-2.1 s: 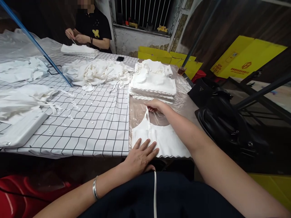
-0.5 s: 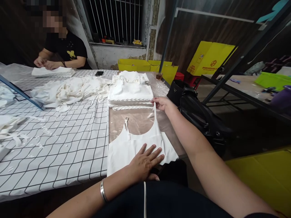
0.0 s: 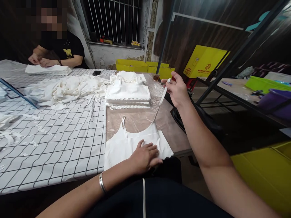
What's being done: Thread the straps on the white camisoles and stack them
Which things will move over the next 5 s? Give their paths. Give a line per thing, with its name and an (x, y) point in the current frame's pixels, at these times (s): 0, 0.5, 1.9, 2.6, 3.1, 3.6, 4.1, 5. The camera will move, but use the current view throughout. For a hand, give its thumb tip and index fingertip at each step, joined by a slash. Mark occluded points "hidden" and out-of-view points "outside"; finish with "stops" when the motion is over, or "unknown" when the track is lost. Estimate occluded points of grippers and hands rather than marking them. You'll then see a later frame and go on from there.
white camisole: (135, 145) (136, 145) (139, 150) (139, 150) (138, 149) (140, 146) stops
left hand: (162, 159)/(162, 154) (163, 135)/(167, 134) (150, 140)/(149, 139) (150, 138)/(149, 140) (154, 148)/(155, 138) (161, 168)/(161, 149) stops
right hand: (165, 85)/(169, 75) (172, 145)/(169, 139) (155, 119)/(159, 120) (150, 135)/(151, 136) (153, 132)/(155, 128) (147, 113)/(147, 111) (145, 114)/(147, 112) (148, 115)/(147, 114)

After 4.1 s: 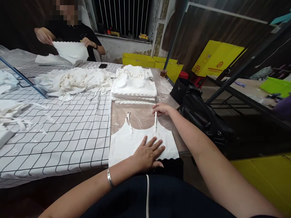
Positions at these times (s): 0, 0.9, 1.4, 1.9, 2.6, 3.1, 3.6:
white camisole: (143, 142) (143, 142) (144, 141) (145, 144) (145, 131) (137, 57) (135, 82)
left hand: (165, 166)/(165, 148) (164, 167)/(165, 147) (164, 166)/(166, 147) (112, 146)/(108, 147) (108, 120)/(104, 116) (109, 54)/(111, 51) (114, 86)/(114, 83)
right hand: (150, 111)/(153, 108) (153, 112)/(152, 111) (156, 110)/(157, 111) (170, 136)/(176, 137) (172, 112)/(175, 112) (162, 65)/(163, 62) (153, 89)/(157, 87)

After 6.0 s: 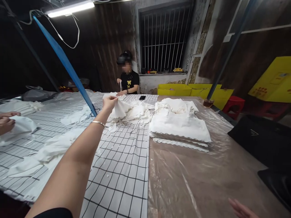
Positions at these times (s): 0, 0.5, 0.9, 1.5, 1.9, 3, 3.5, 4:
white camisole: (119, 110) (118, 129) (132, 144) outside (267, 208) (201, 210) outside (219, 129)
left hand: (118, 98)/(117, 98) (107, 106)/(107, 105) (136, 101)/(135, 98) outside (189, 184)/(186, 185) (155, 211)/(161, 202) (154, 186)/(155, 185) unknown

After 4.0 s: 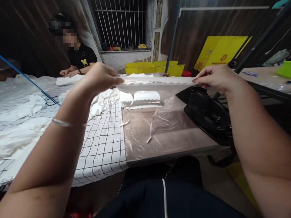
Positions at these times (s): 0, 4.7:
white camisole: (158, 85) (156, 140)
right hand: (192, 78)/(194, 85) (175, 136)/(179, 137)

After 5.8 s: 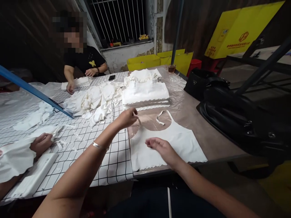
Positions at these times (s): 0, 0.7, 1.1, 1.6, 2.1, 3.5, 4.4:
left hand: (136, 118)/(138, 116) (146, 129)/(147, 131) (151, 134)/(154, 136) (146, 125)/(149, 127) (149, 138)/(157, 126) (150, 140)/(149, 141) (147, 142)/(146, 136)
right hand: (149, 139)/(146, 141) (147, 135)/(148, 138) (151, 135)/(150, 139) (155, 135)/(156, 139) (157, 142)/(156, 146) (149, 128)/(153, 128) (147, 135)/(147, 135)

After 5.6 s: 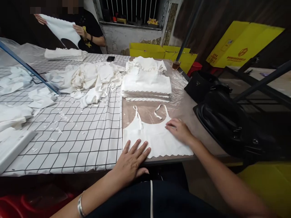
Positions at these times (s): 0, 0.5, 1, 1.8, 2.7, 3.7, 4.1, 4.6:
left hand: (149, 172)/(151, 150) (176, 173)/(178, 153) (181, 173)/(183, 153) (181, 167)/(182, 153) (174, 112)/(174, 113) (184, 136)/(181, 139) (170, 133)/(169, 134) (165, 134)/(165, 132)
right hand: (167, 124)/(167, 125) (160, 104)/(157, 101) (163, 100)/(162, 100) (161, 101)/(162, 101) (191, 134)/(186, 130) (183, 132)/(182, 131) (179, 128)/(181, 128) (176, 119)/(179, 116)

